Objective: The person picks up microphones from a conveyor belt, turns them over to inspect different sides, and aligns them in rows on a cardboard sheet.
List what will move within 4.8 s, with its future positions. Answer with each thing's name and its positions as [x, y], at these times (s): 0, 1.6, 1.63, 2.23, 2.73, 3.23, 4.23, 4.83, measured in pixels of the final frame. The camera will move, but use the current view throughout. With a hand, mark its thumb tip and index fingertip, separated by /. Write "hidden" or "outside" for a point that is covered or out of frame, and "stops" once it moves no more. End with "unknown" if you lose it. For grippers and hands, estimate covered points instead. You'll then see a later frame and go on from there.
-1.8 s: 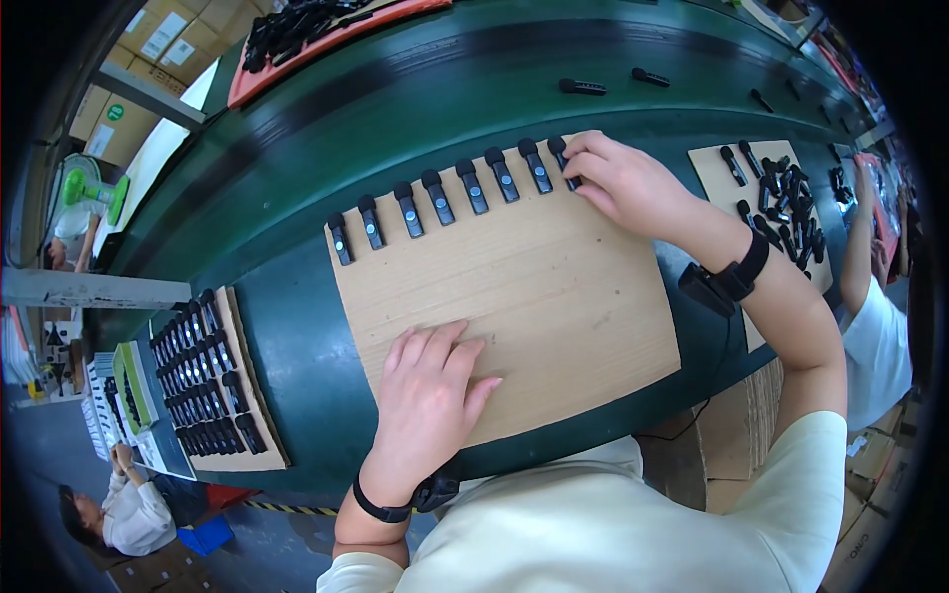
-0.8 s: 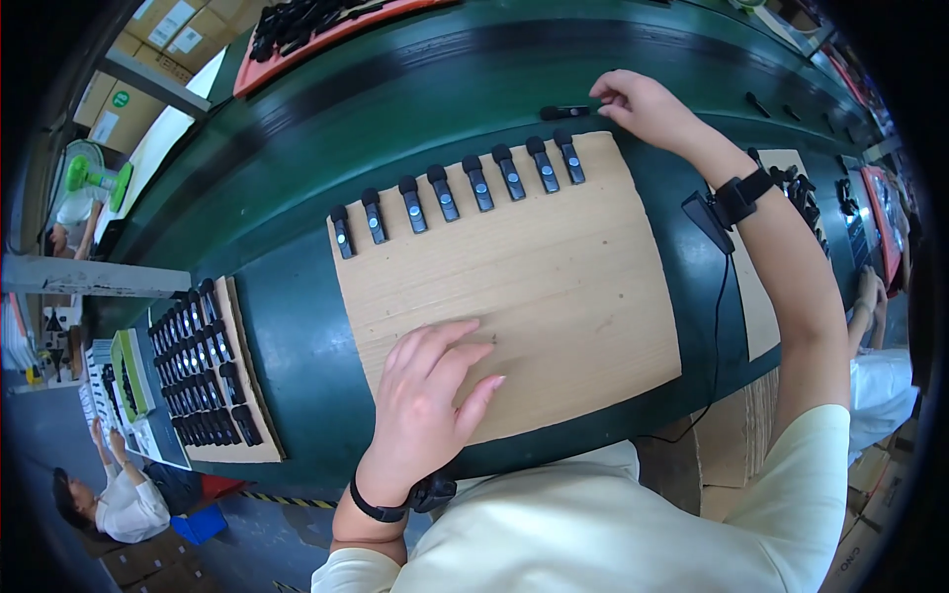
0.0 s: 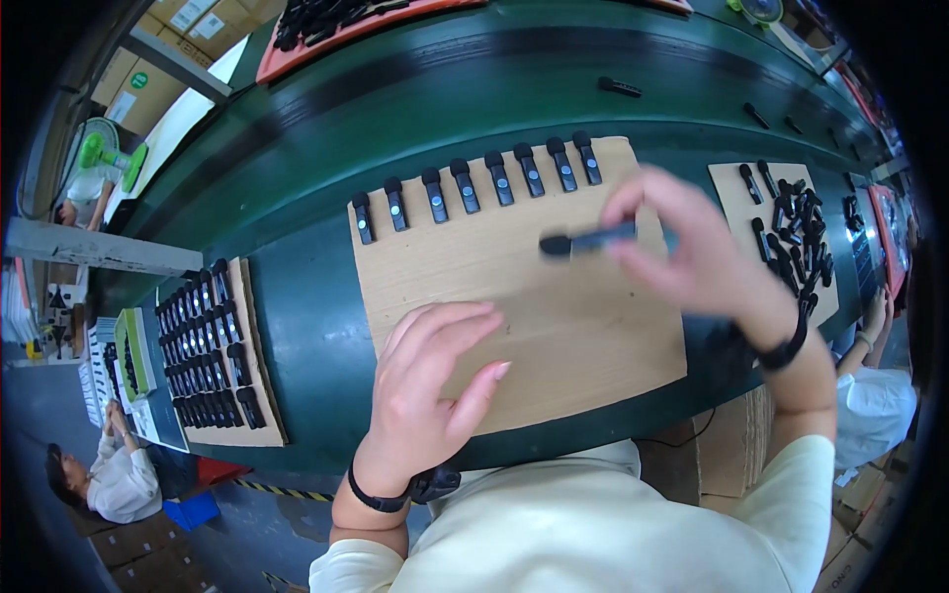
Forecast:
black clip-on microphone: [587, 239] [500, 525] [499, 525] [540, 512] [652, 235] [617, 179] [591, 168] [591, 168]
black clip-on microphone: [620, 87] [620, 87] [620, 87] [620, 87] [620, 87] [620, 87] [620, 87] [413, 122]
black clip-on microphone: [755, 114] [755, 114] [755, 114] [755, 114] [755, 114] [755, 114] [663, 108] [704, 189]
left hand: [499, 366]/[489, 329] [497, 450]/[490, 432] [496, 448]/[489, 430] [515, 429]/[514, 414] [409, 330]/[401, 312] [298, 244]/[303, 243] [386, 118]/[377, 115] [410, 122]/[404, 114]
right hand: [612, 248]/[609, 219] [526, 451]/[523, 444] [526, 451]/[523, 445] [541, 448]/[534, 443] [652, 238]/[646, 215] [630, 214]/[628, 201] [675, 114]/[677, 99] [720, 207]/[709, 180]

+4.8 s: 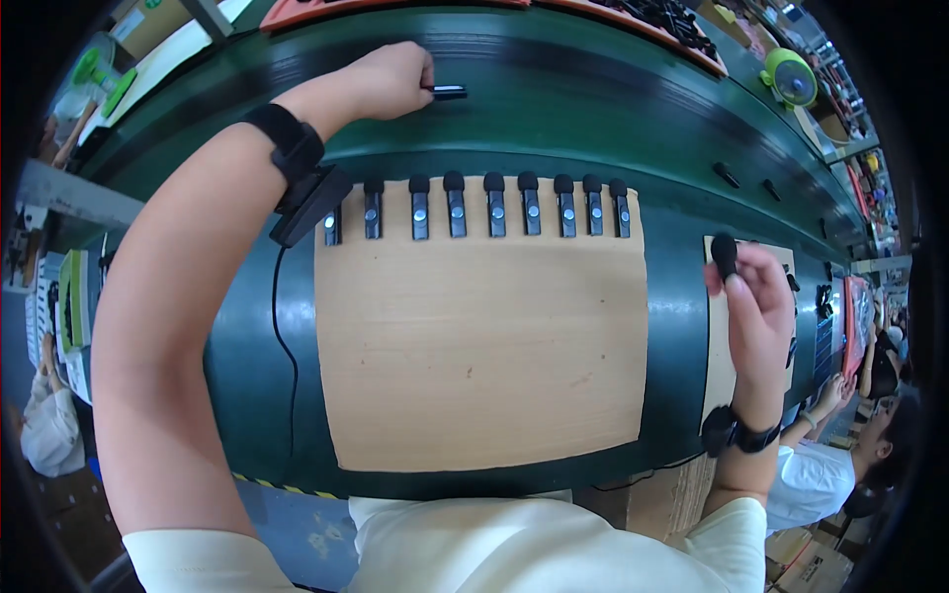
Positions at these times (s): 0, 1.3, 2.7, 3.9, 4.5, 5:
black clip-on microphone: [440, 92] [417, 417] [408, 427] [402, 426] [310, 273] [335, 262]
black clip-on microphone: [725, 259] [432, 438] [483, 430] [416, 440] [375, 267] [394, 264]
left hand: [423, 99]/[419, 89] [419, 440]/[405, 406] [413, 440]/[411, 409] [417, 425]/[421, 400] [358, 296]/[353, 287] [366, 309]/[369, 296]
right hand: [730, 279]/[724, 250] [492, 435]/[494, 398] [499, 434]/[506, 405] [463, 439]/[444, 408] [434, 293]/[422, 276] [435, 315]/[417, 296]

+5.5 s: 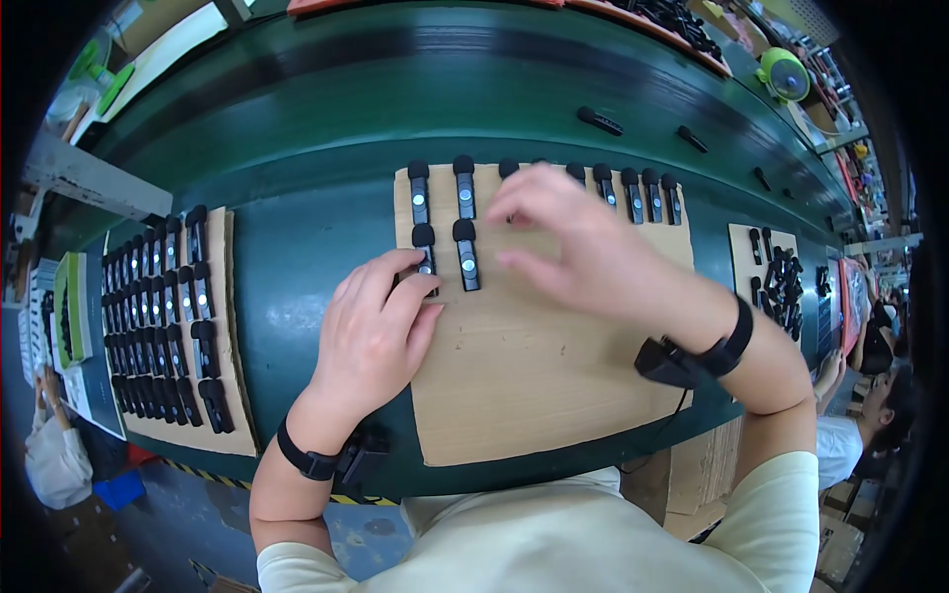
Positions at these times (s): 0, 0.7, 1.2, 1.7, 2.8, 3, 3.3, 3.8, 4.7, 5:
black clip-on microphone: [426, 256] [431, 260] [425, 250] [425, 250] [425, 250] [425, 250] [425, 250] [425, 250] [398, 268] [400, 267]
black clip-on microphone: [599, 120] [580, 106] [590, 385] [599, 392] [604, 396] [601, 393] [594, 389] [524, 274] [499, 256] [511, 256]
left hand: [429, 310]/[432, 285] [423, 321]/[423, 300] [517, 422]/[519, 363] [527, 415]/[523, 372] [534, 412]/[543, 384] [539, 409]/[546, 381] [532, 401]/[533, 374] [400, 320]/[378, 270] [420, 330]/[392, 261] [424, 325]/[387, 259]
right hand: [510, 257]/[503, 221] [602, 126]/[600, 108] [596, 403]/[587, 363] [576, 414]/[576, 374] [559, 409]/[581, 377] [561, 407]/[581, 377] [563, 411]/[583, 383] [531, 313]/[524, 282] [521, 310]/[509, 279] [529, 365]/[518, 328]

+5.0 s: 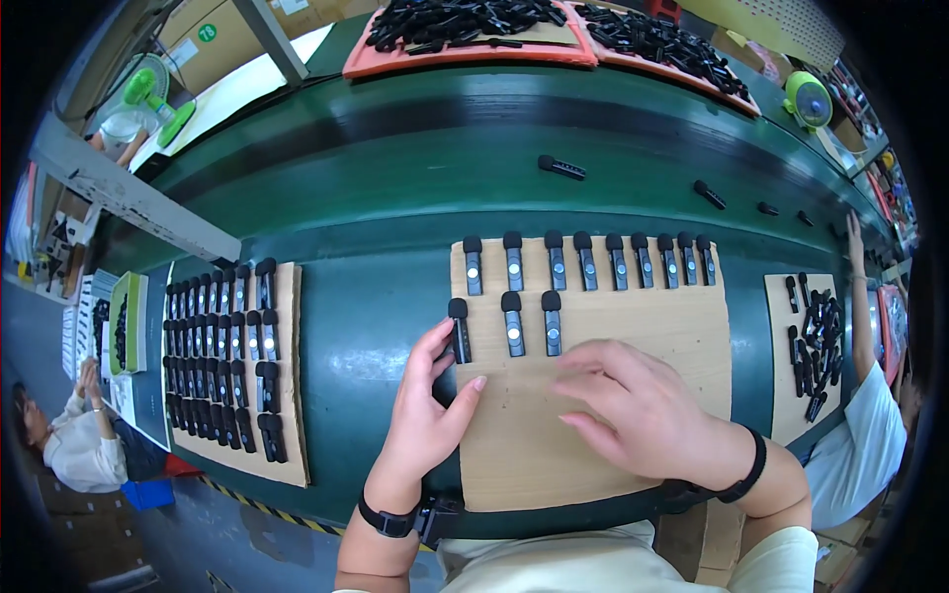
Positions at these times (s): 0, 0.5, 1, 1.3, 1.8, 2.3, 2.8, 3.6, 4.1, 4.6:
black clip-on microphone: [460, 331] [449, 326] [466, 325] [474, 329] [479, 332] [494, 332] stops
black clip-on microphone: [562, 168] [562, 168] [562, 168] [562, 168] [562, 168] [562, 168] [562, 168] [407, 181] [472, 375] [615, 490]
black clip-on microphone: [709, 194] [709, 194] [709, 194] [709, 194] [709, 194] [709, 194] [709, 194] [638, 248] [734, 446] [729, 464]
left hand: [480, 383]/[449, 323] [436, 339]/[424, 327] [459, 337]/[443, 331] [462, 334]/[446, 329] [466, 344]/[451, 333] [475, 347]/[464, 328] [397, 263]/[387, 251] [406, 193]/[398, 174] [423, 360]/[408, 332] [570, 485]/[564, 457]
right hand: [572, 420]/[562, 387] outside outside outside outside/[545, 589] outside/[545, 574] [591, 302]/[578, 285] [649, 267]/[644, 245] [683, 451]/[690, 423] [662, 467]/[673, 438]

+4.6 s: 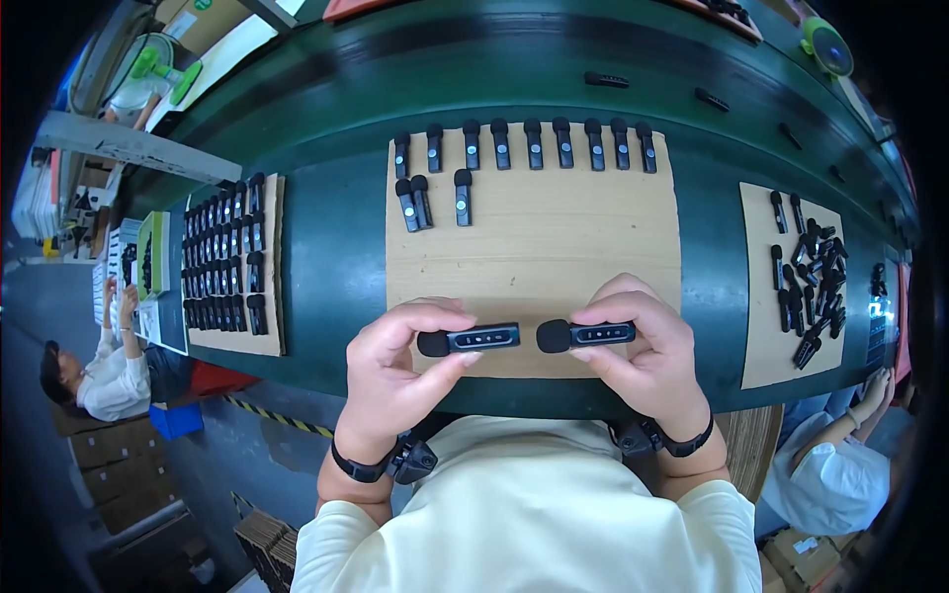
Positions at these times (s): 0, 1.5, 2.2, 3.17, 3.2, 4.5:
black clip-on microphone: [469, 339] [484, 345] [501, 206] [483, 195] stops
black clip-on microphone: [586, 334] [490, 379] [529, 209] [518, 194] stops
black clip-on microphone: [607, 80] [607, 80] [607, 80] [607, 80] [607, 80] [422, 305]
black clip-on microphone: [712, 99] [712, 99] [712, 99] [712, 99] [712, 99] [577, 328]
left hand: [472, 352]/[459, 318] [494, 343]/[497, 322] [512, 253]/[518, 236] [448, 131]/[443, 119] [436, 111]/[431, 101] [431, 319]/[418, 285]
right hand: [572, 353]/[577, 319] [526, 346]/[513, 325] [552, 247]/[549, 229] [590, 140]/[586, 113] [594, 124]/[592, 99] [576, 348]/[581, 311]

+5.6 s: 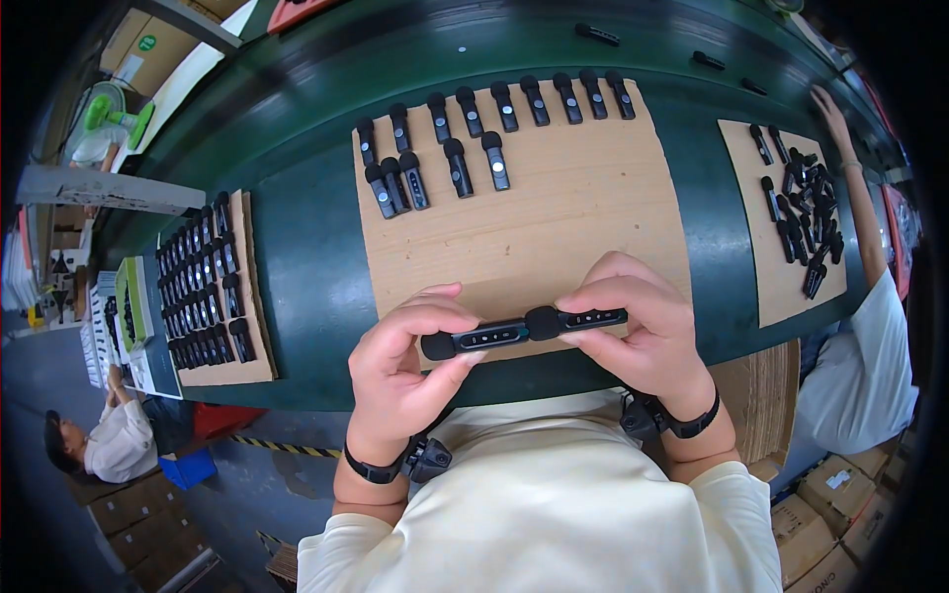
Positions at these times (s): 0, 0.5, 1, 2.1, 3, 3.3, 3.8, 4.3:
black clip-on microphone: [476, 338] [476, 325] [511, 314] [523, 167] [523, 156] stops
black clip-on microphone: [575, 319] [569, 307] [536, 310] [558, 171] [554, 152] stops
black clip-on microphone: [596, 33] [596, 33] [596, 33] [596, 33] [596, 33] [462, 49] [523, 45] [498, 297]
black clip-on microphone: [709, 61] [709, 61] [709, 61] [709, 61] [620, 43] [607, 51] [669, 98] [622, 274]
left hand: [480, 351]/[464, 324] [485, 335]/[481, 308] [499, 324]/[497, 299] [533, 226]/[536, 211] [490, 25]/[486, 29] [450, 69]/[446, 56] [510, 80]/[507, 58] [499, 320]/[488, 281]
right hand: [565, 338]/[565, 307] [573, 324]/[581, 293] [544, 319]/[537, 290] [576, 217]/[574, 201] [627, 64]/[625, 48] [609, 63]/[608, 48] [657, 127]/[658, 100] [593, 313]/[600, 275]

